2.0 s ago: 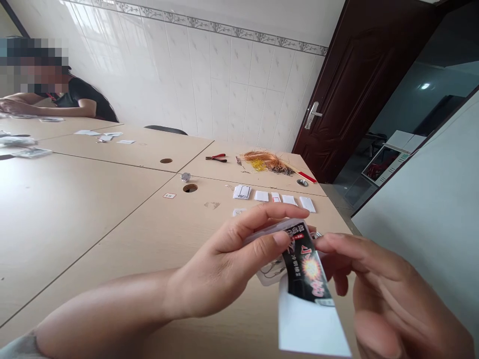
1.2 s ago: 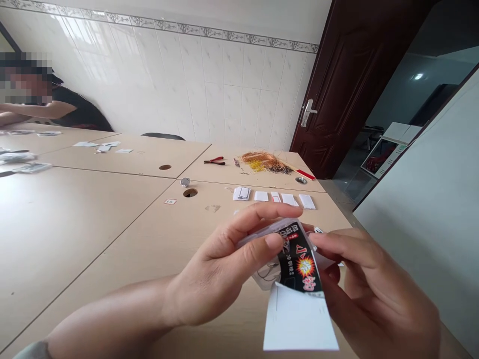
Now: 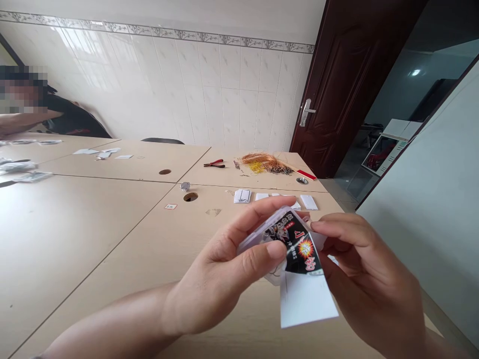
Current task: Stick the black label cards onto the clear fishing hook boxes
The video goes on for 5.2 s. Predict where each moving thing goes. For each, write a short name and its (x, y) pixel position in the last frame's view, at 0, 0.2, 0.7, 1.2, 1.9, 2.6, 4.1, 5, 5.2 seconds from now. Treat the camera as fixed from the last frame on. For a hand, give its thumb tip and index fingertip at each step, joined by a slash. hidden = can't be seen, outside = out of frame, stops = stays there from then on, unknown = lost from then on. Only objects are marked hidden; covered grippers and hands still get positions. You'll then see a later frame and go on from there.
clear fishing hook box: (272, 244) (274, 244) (276, 251) (276, 254) (278, 259) stops
black label sticker: (296, 245) (299, 247) (294, 256) (288, 260) (290, 268) (284, 264) stops
white backing paper: (308, 294) (313, 296) (308, 303) (298, 307) (308, 313) (297, 304) (314, 310) (312, 306) (321, 309)
left hand: (285, 241)/(296, 202) (286, 244)/(297, 201) (292, 252)/(306, 222) (299, 254)/(321, 236) (303, 250)/(320, 247) (297, 245)/(314, 246) (302, 252)/(316, 245) (308, 273)/(314, 245) (305, 271)/(308, 248)
right hand: (313, 254)/(313, 235) (315, 251)/(312, 231) (310, 258)/(306, 245) (307, 260)/(301, 248) (312, 261)/(305, 255) (315, 259)/(307, 255) (320, 257)/(314, 259) (318, 263)/(314, 256) (317, 265)/(312, 256)

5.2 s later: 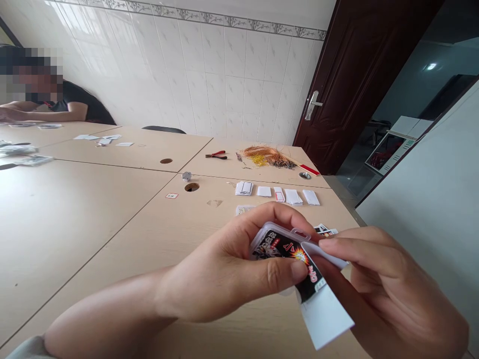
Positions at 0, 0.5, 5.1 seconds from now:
clear fishing hook box: (280, 253) (278, 252) (279, 295)
black label sticker: (290, 255) (289, 252) (287, 277)
white backing paper: (326, 303) (325, 297) (340, 329)
left hand: (310, 265)/(315, 241) (313, 257)/(314, 240) (324, 294)/(324, 269)
right hand: (321, 258)/(319, 250) (325, 259)/(329, 258) (405, 306)/(366, 241)

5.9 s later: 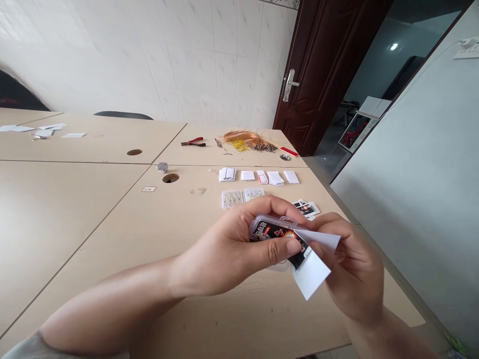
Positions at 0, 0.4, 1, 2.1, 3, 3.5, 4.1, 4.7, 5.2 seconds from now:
black label sticker: (278, 236) (275, 234) (277, 235) (278, 241) (279, 239) (281, 222) (284, 225) stops
white backing paper: (314, 259) (314, 255) (323, 248) (331, 250) (370, 232) (345, 266) (326, 261) (327, 263) (331, 264)
left hand: (307, 239)/(306, 227) (306, 239)/(302, 229) (309, 235)/(302, 229) (320, 258)/(303, 237) (309, 245)/(300, 231) (289, 206)/(293, 195) (284, 197)/(296, 204) (285, 198)/(301, 209) (286, 193)/(297, 205)
right hand: (303, 241)/(309, 249) (311, 241)/(315, 249) (321, 251)/(325, 244) (320, 246)/(325, 250) (358, 228)/(350, 231) (345, 267)/(325, 244) (306, 276)/(296, 231) (309, 278)/(296, 227) (313, 281)/(300, 227)

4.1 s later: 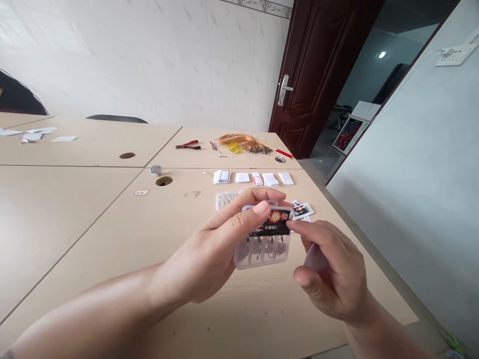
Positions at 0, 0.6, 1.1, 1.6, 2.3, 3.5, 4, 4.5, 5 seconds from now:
clear fishing hook box: (263, 237) (263, 237) (263, 237) (262, 236) (259, 233) hidden (185, 194) stops
black label sticker: (269, 221) (270, 224) (270, 223) (268, 220) (264, 217) hidden (185, 190) stops
white backing paper: (315, 259) (316, 260) (319, 261) (317, 267) (329, 243) (287, 235) (289, 223) (272, 189) (267, 176)
left hand: (271, 196)/(285, 202) (273, 196)/(289, 207) (273, 191)/(286, 204) (268, 187)/(282, 197) (266, 183)/(274, 195) unknown
right hand: (295, 274)/(286, 230) (297, 276)/(285, 226) (301, 279)/(289, 225) (298, 282)/(284, 232) (321, 255)/(304, 218) (291, 224)/(293, 208) (293, 218)/(294, 210) (270, 190)/(270, 186) (263, 178)/(262, 174)

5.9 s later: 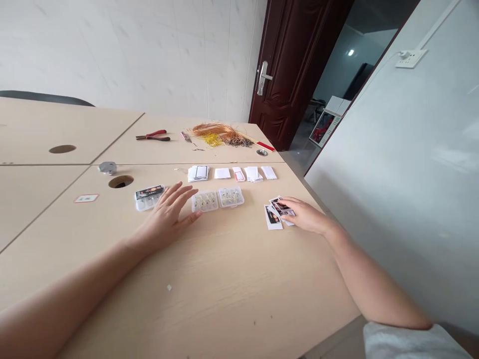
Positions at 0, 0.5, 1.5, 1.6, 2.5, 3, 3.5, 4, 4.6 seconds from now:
black label sticker on backing sheet: (283, 206) (283, 206) (260, 226) (257, 225) (257, 246) (260, 247) (259, 249) (260, 249) (257, 252)
left hand: (198, 210)/(197, 191) (209, 212)/(208, 199) (228, 226)/(235, 200) (226, 220)/(232, 197) (229, 224)/(232, 207) (229, 223)/(234, 205) (233, 225)/(235, 208) (231, 219)/(231, 205) (227, 215)/(226, 203)
right hand: (278, 211)/(276, 203) (282, 202)/(278, 196) (259, 222)/(251, 200) (258, 223)/(250, 202) (246, 232)/(242, 221) (255, 230)/(243, 222) (252, 226)/(248, 233) (260, 222)/(252, 232) (251, 235)/(253, 219)

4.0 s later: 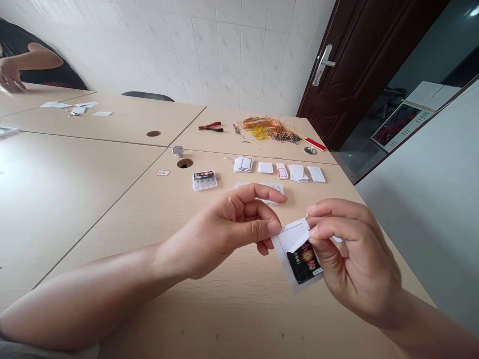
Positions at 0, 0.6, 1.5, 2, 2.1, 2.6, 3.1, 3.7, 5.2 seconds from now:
black label sticker on backing sheet: (302, 257) (298, 260) (327, 223) (322, 274) (316, 291) (290, 293) (287, 290) (285, 283) (309, 269)
clear fishing hook box: (246, 185) (246, 185) (247, 194) (278, 212) (302, 230) (293, 239) (294, 235) (291, 240) (288, 210)
left hand: (286, 220)/(286, 204) (283, 215)/(281, 201) (249, 206)/(254, 181) (264, 229)/(286, 157) (268, 250)/(315, 181) (278, 239)/(299, 231) (281, 235)/(296, 237) (285, 261)/(288, 232) (264, 202)/(292, 202)
right hand: (318, 232)/(310, 243) (303, 243)/(316, 228) (342, 204)/(339, 206) (334, 264)/(331, 264) (346, 294)/(334, 291) (327, 296)/(300, 312) (317, 292)/(295, 306) (317, 294)/(294, 300) (312, 248)/(315, 248)

